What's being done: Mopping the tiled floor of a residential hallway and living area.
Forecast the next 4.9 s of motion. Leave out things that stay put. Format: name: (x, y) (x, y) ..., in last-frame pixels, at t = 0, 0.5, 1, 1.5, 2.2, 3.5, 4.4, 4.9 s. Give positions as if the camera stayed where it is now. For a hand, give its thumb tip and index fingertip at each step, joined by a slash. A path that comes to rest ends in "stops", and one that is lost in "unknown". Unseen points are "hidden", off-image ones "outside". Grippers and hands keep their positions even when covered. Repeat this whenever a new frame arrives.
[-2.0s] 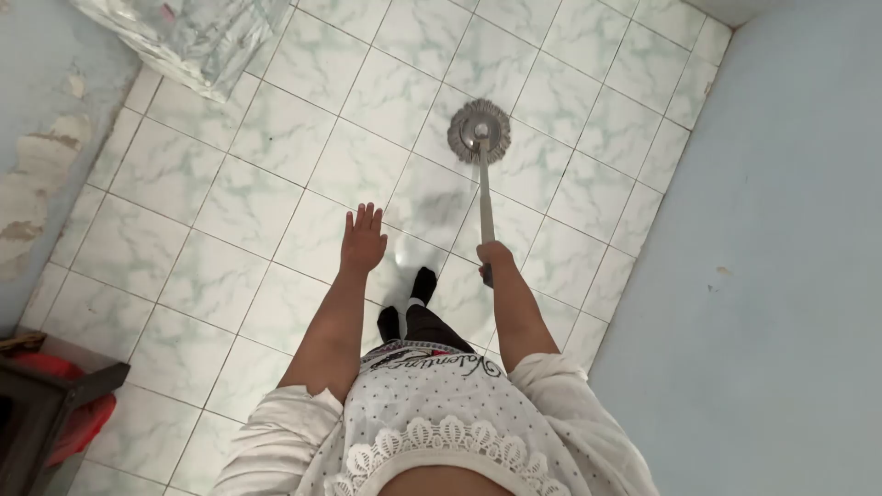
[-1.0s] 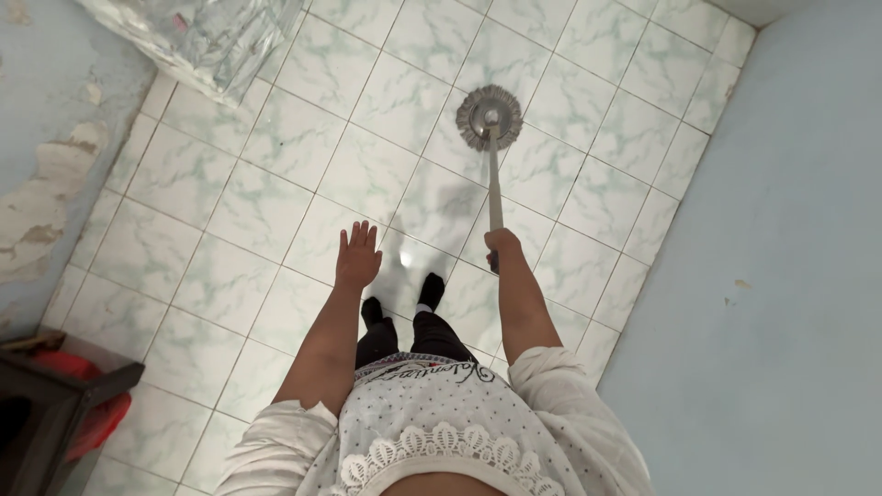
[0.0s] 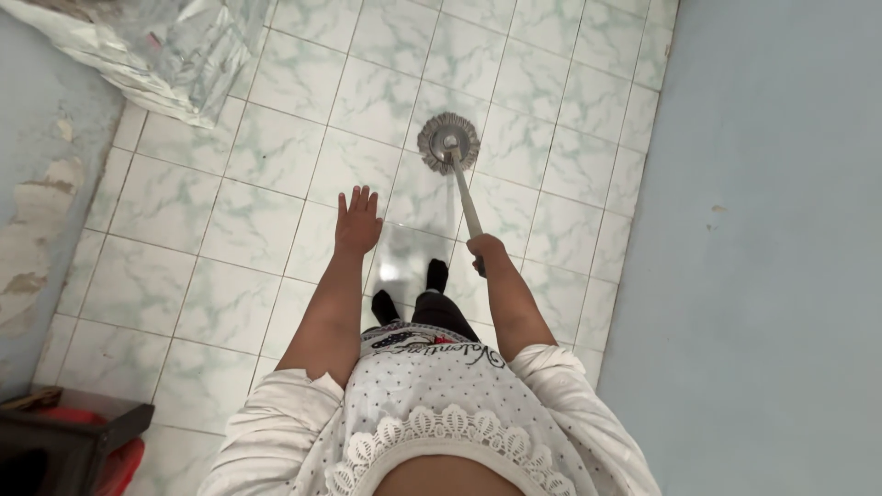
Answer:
grey spin mop with round head: (459, 175) (457, 177) (457, 177) (457, 177) (458, 175) (457, 95) (452, 117) (432, 150)
left hand: (382, 219)/(374, 191) (373, 222)/(365, 195) (374, 223)/(366, 196) (372, 221)/(365, 195) (368, 221)/(361, 195) (370, 185)/(361, 160) (364, 200)/(356, 174) (344, 209)/(338, 182)
right hand: (471, 246)/(475, 257) (473, 247)/(477, 255) (472, 247)/(475, 258) (471, 245)/(476, 257) (470, 246)/(475, 257) (467, 172)/(471, 182) (464, 196)/(469, 206) (443, 221)/(450, 230)

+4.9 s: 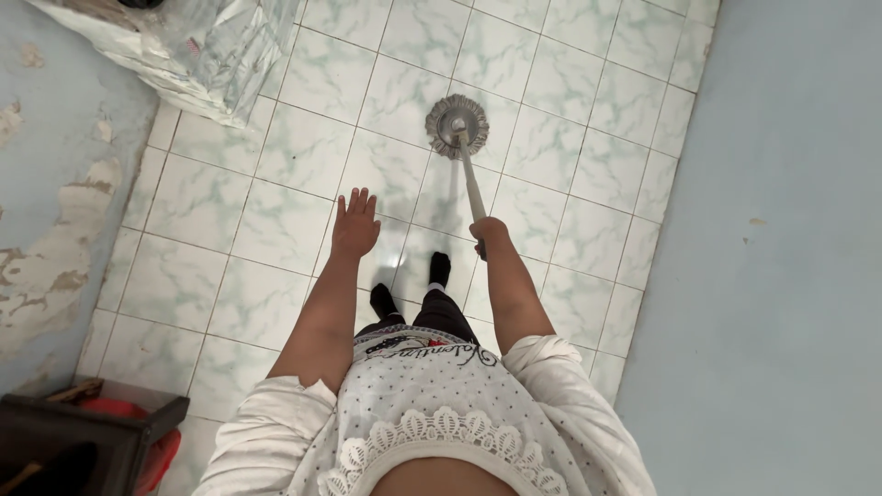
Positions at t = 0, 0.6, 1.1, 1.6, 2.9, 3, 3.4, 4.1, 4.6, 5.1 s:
grey spin mop with round head: (466, 160) (454, 175) (453, 176) (451, 176) (449, 174) (449, 173) (451, 172) (451, 171) (453, 146) (457, 115)
left hand: (379, 221)/(373, 194) (371, 219)/(364, 190) (368, 222)/(360, 193) (366, 220)/(358, 192) (361, 216)/(353, 187) (361, 216)/(353, 187) (362, 217)/(354, 188) (359, 216)/(350, 188) (364, 203)/(355, 176) (364, 195)/(355, 169)
right hand: (475, 231)/(482, 240) (466, 245)/(475, 254) (468, 246)/(476, 257) (466, 246)/(475, 255) (462, 243)/(472, 252) (462, 242)/(473, 252) (464, 243)/(472, 252) (460, 243)/(467, 254) (461, 226)/(465, 237) (464, 198)/(469, 208)

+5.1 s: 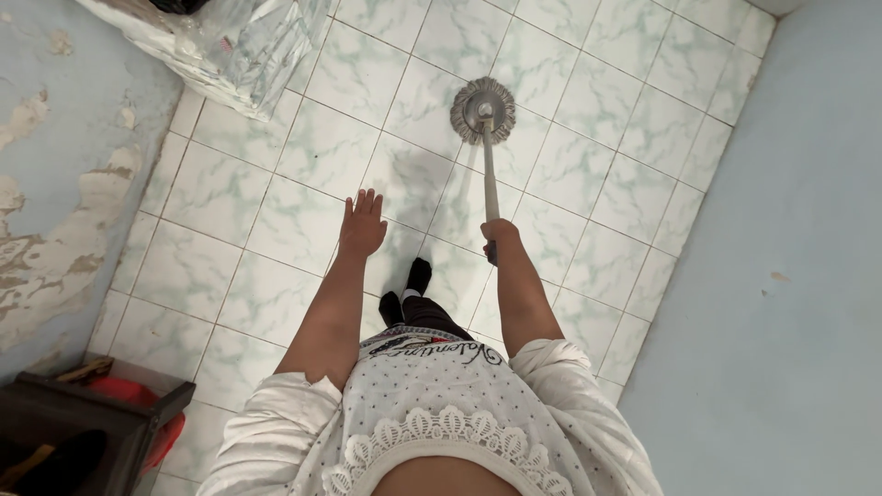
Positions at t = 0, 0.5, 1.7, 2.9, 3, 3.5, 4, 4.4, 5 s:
grey spin mop with round head: (488, 147) (494, 130) (451, 181) (435, 192) stops
left hand: (385, 221)/(379, 194) (376, 227)/(367, 200) (350, 230)/(347, 200) (341, 234)/(333, 204) (340, 236)/(333, 206) (335, 234)/(327, 204) stops
right hand: (486, 233)/(489, 241) (490, 209)/(495, 216) (443, 263)/(448, 272) (440, 269)/(443, 279) stops

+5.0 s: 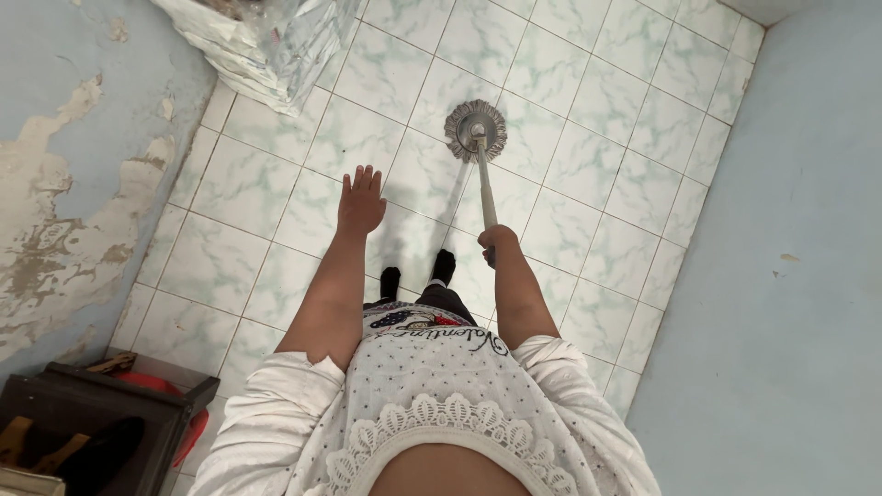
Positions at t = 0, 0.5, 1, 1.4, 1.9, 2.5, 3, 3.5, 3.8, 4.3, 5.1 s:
grey spin mop with round head: (482, 164) (481, 154) (493, 125) (500, 103) (479, 117) (445, 155) (437, 164) (435, 159) stops
left hand: (384, 199)/(378, 170) (384, 199)/(378, 170) (398, 189)/(392, 160) (384, 198)/(375, 171) (357, 195)/(352, 168) (344, 188)/(342, 158) (344, 185)/(341, 154) (343, 190)/(340, 160) (344, 191)/(341, 161) (341, 189)/(338, 160) (337, 186)/(334, 158)
right hand: (483, 244)/(490, 247) (479, 243)/(482, 249) (489, 216)/(491, 220) (491, 189)/(493, 194) (460, 206)/(460, 211) (436, 244)/(437, 250) (435, 240)/(438, 245) (429, 223)/(434, 233) (426, 223)/(431, 236) (423, 224)/(430, 236) (419, 209)/(430, 231)

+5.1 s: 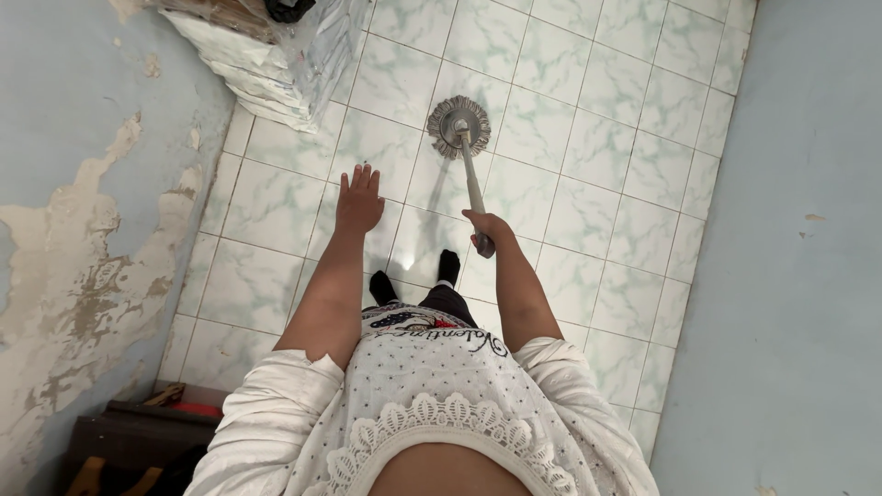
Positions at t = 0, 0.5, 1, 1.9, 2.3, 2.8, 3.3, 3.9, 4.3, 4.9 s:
grey spin mop with round head: (469, 160) (467, 159) (465, 158) (474, 129) (479, 91) (479, 74) (441, 108) (422, 145) stops
left hand: (382, 197)/(376, 169) (381, 199)/(374, 170) (376, 200)/(369, 172) (396, 200)/(390, 173) (403, 170)/(396, 142) (383, 182)/(371, 155) (359, 180)/(351, 153) (355, 184)/(350, 154) (339, 185)/(332, 154) (345, 188)/(339, 158)
right hand: (463, 211)/(474, 231) (467, 212)/(473, 231) (465, 214)/(472, 233) (475, 207)/(479, 219) (481, 174)/(483, 185) (476, 163)/(478, 169) (444, 199)/(446, 206) (439, 234)/(441, 239) (438, 235)/(439, 238) (433, 226)/(443, 231)

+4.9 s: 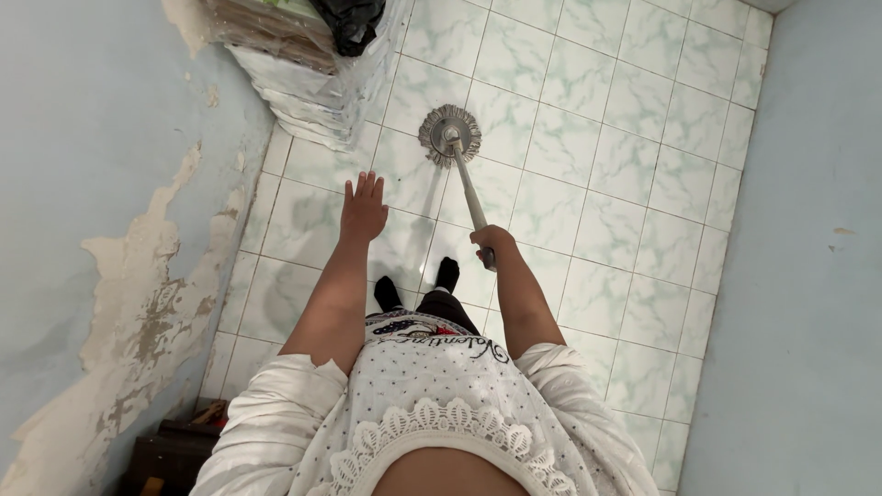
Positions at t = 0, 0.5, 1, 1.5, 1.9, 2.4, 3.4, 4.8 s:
grey spin mop with round head: (462, 168) (463, 166) (464, 166) (464, 157) (462, 133) (466, 78) (443, 135) (445, 154)
left hand: (386, 206)/(380, 176) (388, 205)/(381, 175) (386, 204)/(381, 176) (391, 201)/(384, 172) (394, 191)/(388, 164) (395, 178)/(385, 152) (370, 196)/(363, 168) (378, 193)/(373, 165)
right hand: (472, 242)/(480, 246) (474, 230)/(481, 242) (473, 224)/(482, 242) (477, 221)/(486, 235) (476, 206)/(483, 224) (475, 151)/(483, 168) (460, 209)/(470, 224) (468, 224)/(482, 238)

